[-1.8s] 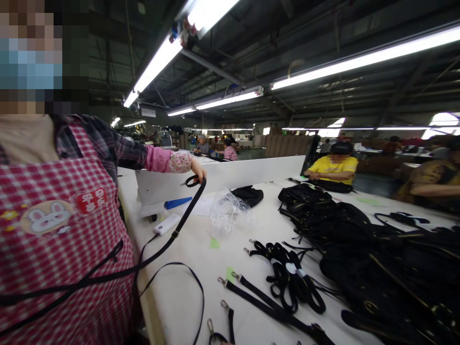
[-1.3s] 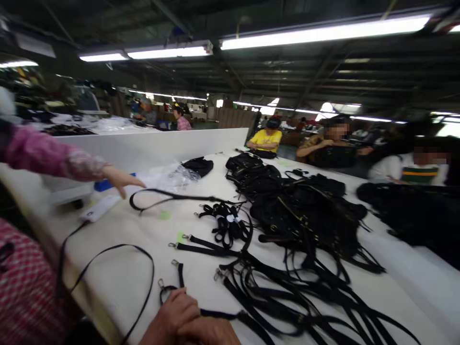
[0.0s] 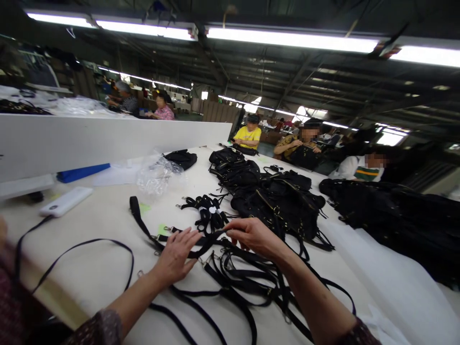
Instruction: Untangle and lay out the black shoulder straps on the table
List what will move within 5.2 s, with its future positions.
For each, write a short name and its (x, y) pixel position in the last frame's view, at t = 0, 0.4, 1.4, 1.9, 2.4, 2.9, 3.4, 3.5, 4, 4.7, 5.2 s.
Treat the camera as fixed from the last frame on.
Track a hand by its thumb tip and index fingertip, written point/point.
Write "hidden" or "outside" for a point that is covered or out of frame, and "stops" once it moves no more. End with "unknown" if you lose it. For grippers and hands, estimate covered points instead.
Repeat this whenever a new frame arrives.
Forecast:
black shoulder strap with metal clasps: (205, 243) (220, 238) (211, 251) (205, 251) (211, 252) (195, 242) (198, 241) (201, 244) (202, 266) (207, 252) (199, 261)
left hand: (190, 255)/(200, 234) (173, 246)/(183, 242) unknown
right hand: (229, 231)/(224, 233) (282, 231)/(278, 234) (375, 298)/(359, 288) (357, 288)/(343, 278) (301, 260)/(291, 247) (203, 264)/(196, 242) (214, 260)/(208, 245) (213, 264)/(210, 248) (211, 280)/(207, 268) (213, 266)/(212, 256) (223, 276)/(223, 264)

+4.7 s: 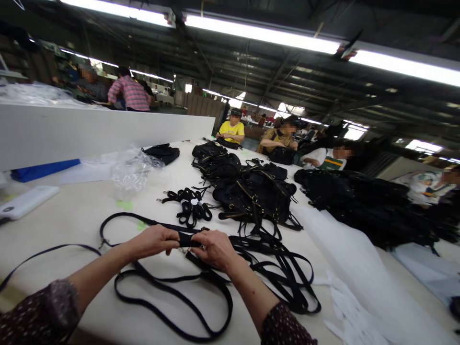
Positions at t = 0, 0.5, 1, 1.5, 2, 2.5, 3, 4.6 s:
black shoulder strap with metal clasps: (185, 239) (180, 248) (177, 250) (183, 230) (184, 231) (176, 224) (175, 228) (175, 228)
black shoulder strap with metal clasps: (194, 278) (194, 278) (194, 278) (194, 278) (194, 278) (194, 278) (177, 287) (180, 250)
left hand: (177, 244)/(174, 250) (161, 254)/(147, 262) (140, 255)/(129, 261) (91, 216)/(93, 214) (77, 208)/(84, 206) (84, 207)/(84, 206) (121, 270)/(133, 258) (93, 241)/(101, 239)
right hand: (191, 250)/(191, 242) (202, 258)/(202, 249) (216, 260)/(216, 250) (257, 246)/(249, 240) (278, 245)/(272, 245) (270, 235)/(260, 227) (202, 287)/(194, 283) (247, 254)/(238, 247)

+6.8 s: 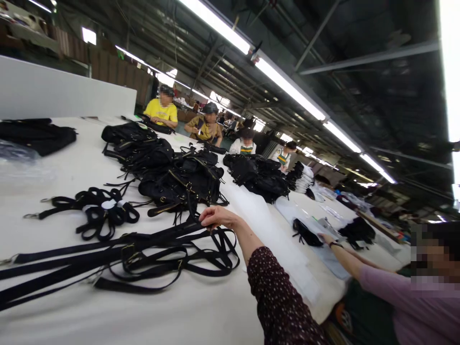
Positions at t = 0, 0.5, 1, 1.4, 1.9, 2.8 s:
black shoulder strap with metal clasps: (93, 263) (96, 273) (86, 315) (76, 319) (96, 314) (104, 312)
right hand: (203, 226)/(200, 222) (210, 228)/(210, 230) (203, 248)/(198, 247) (206, 256)/(202, 258) (168, 266)/(163, 261) unknown

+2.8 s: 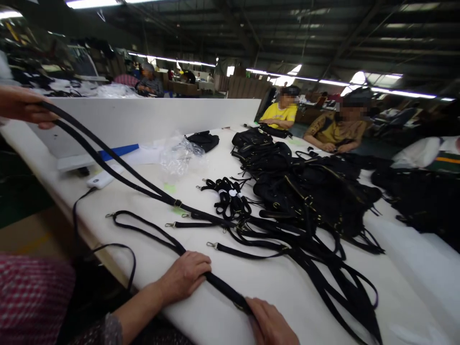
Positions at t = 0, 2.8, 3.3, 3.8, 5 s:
black shoulder strap with metal clasps: (219, 285) (205, 263) (208, 265) (251, 291) (248, 296)
left hand: (200, 274)/(211, 266) (196, 262)/(203, 259) (195, 262)/(202, 260) (194, 259)/(202, 259) (231, 284)/(237, 286)

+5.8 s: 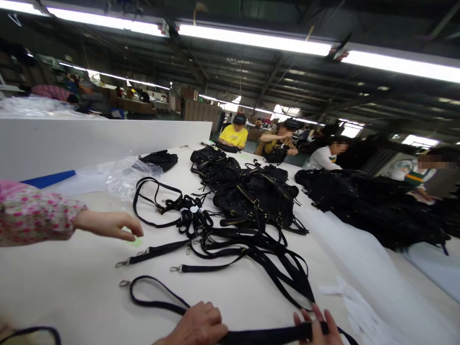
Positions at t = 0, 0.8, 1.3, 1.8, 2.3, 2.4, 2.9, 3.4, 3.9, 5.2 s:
black shoulder strap with metal clasps: (255, 336) outside outside outside outside outside (221, 333) (214, 328) (213, 333) (187, 307)
left hand: (218, 325)/(218, 331) (193, 342)/(210, 340) outside outside (190, 331)/(199, 333) (190, 328)/(198, 329) (188, 325)/(199, 321) (187, 324)/(196, 323) (185, 320)/(194, 319) (153, 299)/(162, 289)

